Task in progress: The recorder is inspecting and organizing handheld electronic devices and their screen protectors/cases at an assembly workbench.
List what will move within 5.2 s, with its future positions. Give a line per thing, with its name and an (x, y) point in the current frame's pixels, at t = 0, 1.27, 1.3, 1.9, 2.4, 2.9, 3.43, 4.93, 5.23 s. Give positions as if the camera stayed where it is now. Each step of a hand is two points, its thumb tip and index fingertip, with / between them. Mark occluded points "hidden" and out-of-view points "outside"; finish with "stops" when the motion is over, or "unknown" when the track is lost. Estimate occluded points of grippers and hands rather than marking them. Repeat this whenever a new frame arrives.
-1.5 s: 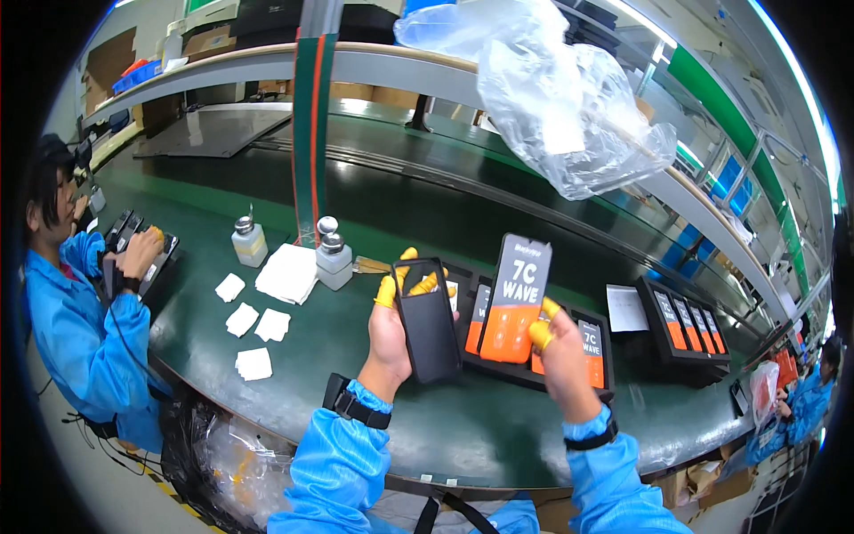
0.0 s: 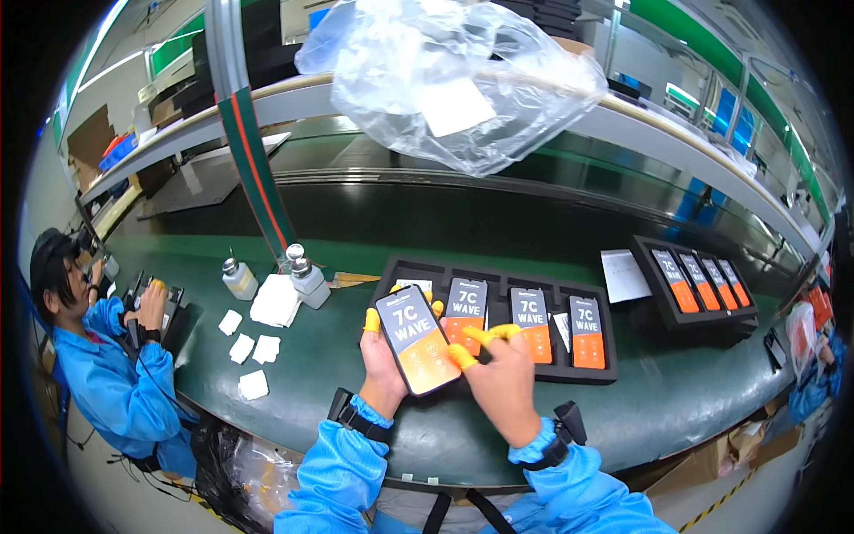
phone with 7C WAVE screen film: (418, 340) (475, 290) (473, 285) (407, 304) (391, 312) (614, 271) (660, 261) (698, 264) (698, 264)
black foam phone tray: (496, 320) (496, 320) (496, 320) (500, 322) (495, 327) (689, 284) (699, 278) (720, 274) (720, 274)
left hand: (372, 304)/(417, 288) (446, 337)/(437, 312) (435, 330)/(424, 306) (385, 327)/(366, 307) (351, 309)/(350, 314) (541, 288)/(534, 281) (670, 300)/(642, 267) (528, 398)/(531, 368) (462, 407)/(460, 377)
right hand: (464, 351)/(475, 335) (488, 338)/(491, 326) (482, 335)/(485, 320) (493, 347)/(507, 328) (594, 361)/(607, 364) (762, 311)/(754, 306) (751, 294)/(756, 301) (740, 316)/(739, 309) (564, 350)/(557, 337)

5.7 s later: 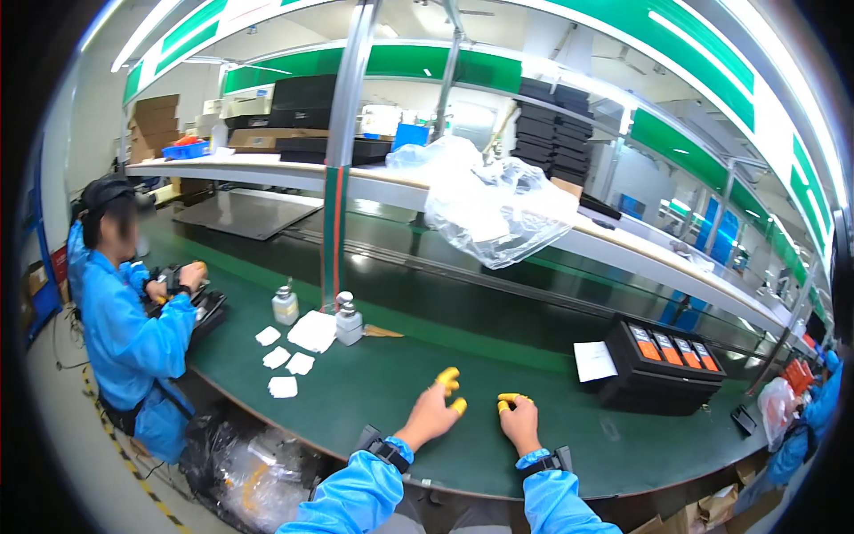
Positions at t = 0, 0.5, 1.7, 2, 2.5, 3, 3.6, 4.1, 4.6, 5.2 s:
clear plastic bag with white label: (491, 203) (491, 203) (491, 203) (491, 203) (491, 203) (474, 194) hidden hidden hidden (553, 349)
left hand: (462, 401)/(454, 374) (346, 378)/(351, 314) (472, 441)/(473, 330) (414, 436)/(409, 322) (457, 344)/(441, 270) (391, 280)/(400, 258) (404, 275)/(414, 258) (409, 273)/(419, 255) (427, 267)/(435, 253) (481, 278)/(484, 270)
right hand: (503, 406)/(503, 398) (487, 391)/(487, 388) (489, 387)/(484, 382) (484, 391)/(481, 384) (489, 375)/(485, 368) (516, 205)/(507, 192) unknown

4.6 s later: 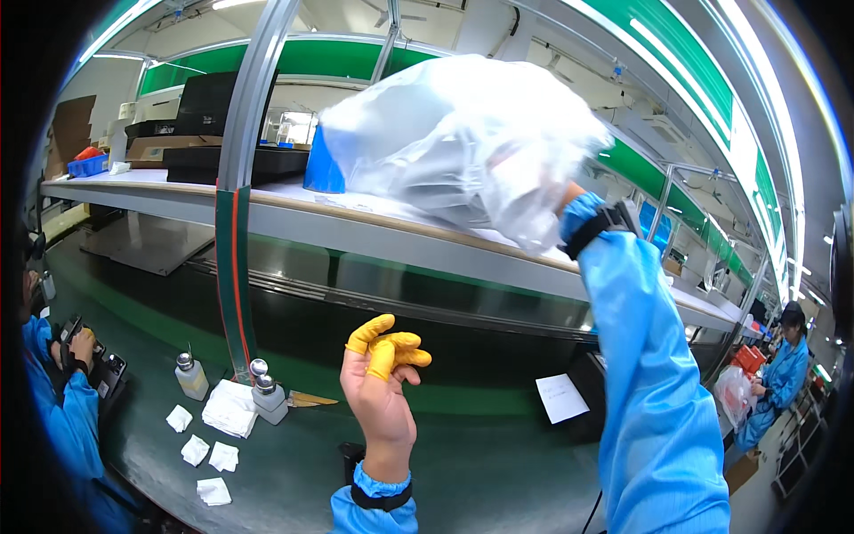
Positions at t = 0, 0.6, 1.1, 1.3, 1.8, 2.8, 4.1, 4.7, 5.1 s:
clear plastic bag with white label: hidden (560, 427) (530, 439) (528, 445) (532, 450) (447, 498) outside (635, 524) (525, 501)
stack of black phone cases: hidden hidden hidden hidden hidden (470, 518) (325, 429) stops
left hand: (377, 339)/(385, 315) (451, 344)/(453, 332) (453, 351)/(456, 351) (472, 371)/(474, 369) (454, 351)/(457, 350) (317, 410)/(314, 400) unknown

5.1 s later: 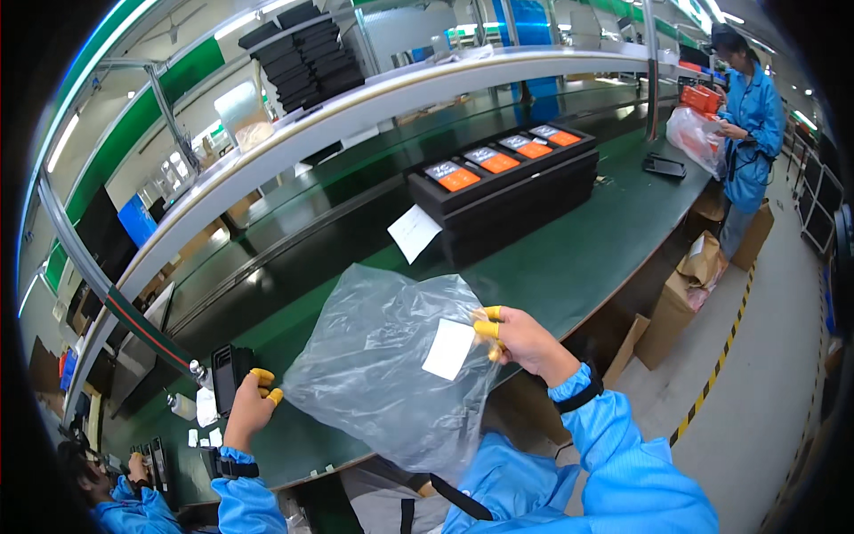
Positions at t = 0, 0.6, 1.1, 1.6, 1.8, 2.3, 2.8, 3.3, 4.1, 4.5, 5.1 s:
clear plastic bag with white label: (394, 367) (406, 367) (380, 217) (357, 328) (357, 328) (353, 349) (362, 337) (360, 335) (357, 363) (324, 365) (345, 359)
left hand: (276, 391)/(270, 379) (369, 283)/(361, 281) (244, 206)/(246, 194) (257, 340)/(239, 328) (321, 405)/(307, 383) (345, 423)/(340, 417) (354, 420)/(353, 416) (351, 393)/(349, 380) (339, 448)/(340, 443) (334, 441)/(330, 436) (312, 473)/(308, 466)
right hand: (474, 329)/(473, 321) (471, 374)/(453, 372) (465, 325)/(456, 293) (416, 430)/(401, 397) (421, 438)/(405, 407) (455, 380)/(443, 365) (372, 344)/(368, 340) (362, 334)/(360, 335) (365, 318)/(361, 315) (354, 388)/(336, 367) (390, 391)/(386, 374)

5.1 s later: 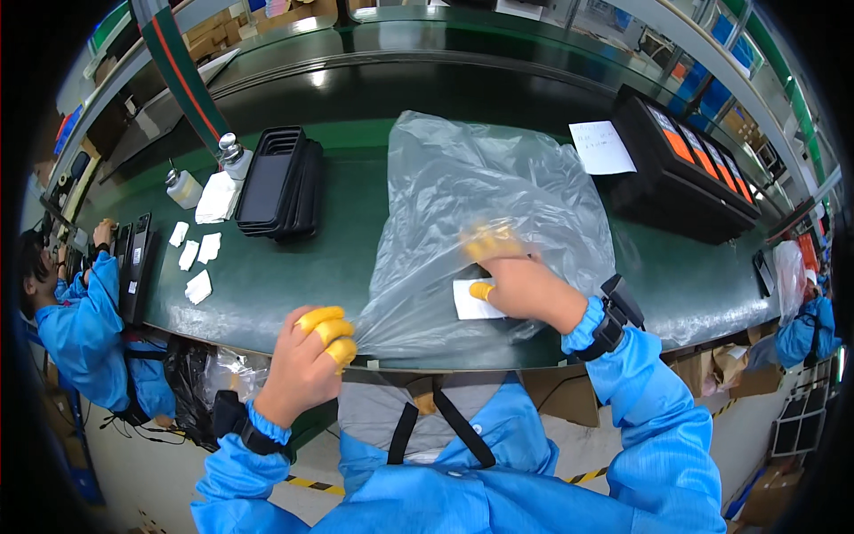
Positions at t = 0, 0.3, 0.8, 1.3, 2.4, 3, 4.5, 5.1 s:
clear plastic bag with white label: (487, 238) (485, 231) (483, 238) (499, 247) (524, 242) (520, 246) (525, 141) (498, 241)
left hand: (344, 355)/(348, 349) (365, 382)/(365, 370) (420, 394)/(428, 344) (490, 377)/(498, 323) (495, 274)/(498, 255) (486, 333)/(490, 283) (349, 225)/(284, 158) (420, 246)/(373, 197)
right hand: (483, 291)/(482, 266) (477, 279)/(475, 253) (559, 374)/(549, 356) (588, 356)/(590, 347) (594, 363)/(592, 348) (688, 362)/(695, 347) (665, 203)/(689, 156) (575, 233)/(593, 201)

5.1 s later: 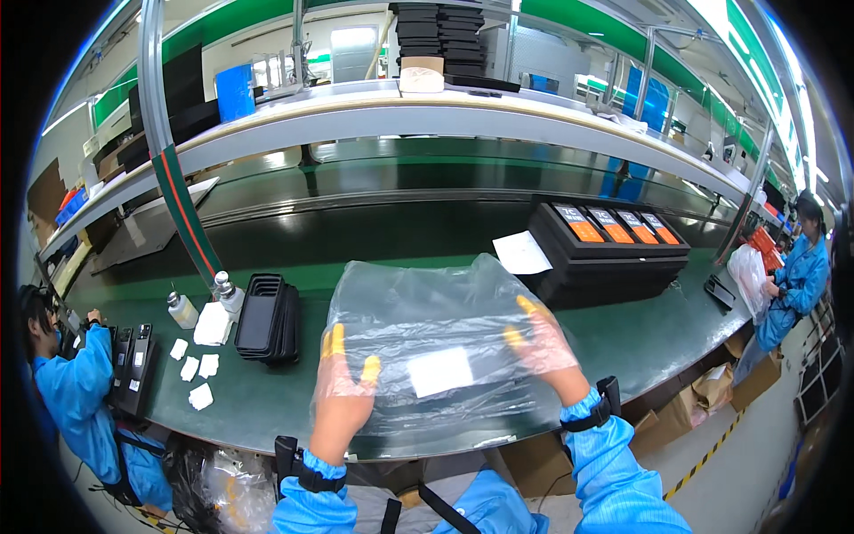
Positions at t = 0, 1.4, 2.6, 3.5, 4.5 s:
clear plastic bag with white label: (440, 354) (461, 335) outside (268, 490) (255, 496)
green bin with black liner: (220, 487) (220, 487) (220, 487) (220, 487) (250, 499)
left hand: (378, 366)/(338, 330) (340, 329)/(341, 310) outside (290, 485)/(268, 483) (189, 519)/(186, 522)
right hand: (506, 334)/(519, 303) (582, 351)/(587, 342) outside (423, 497)/(415, 493) (455, 479)/(444, 478)

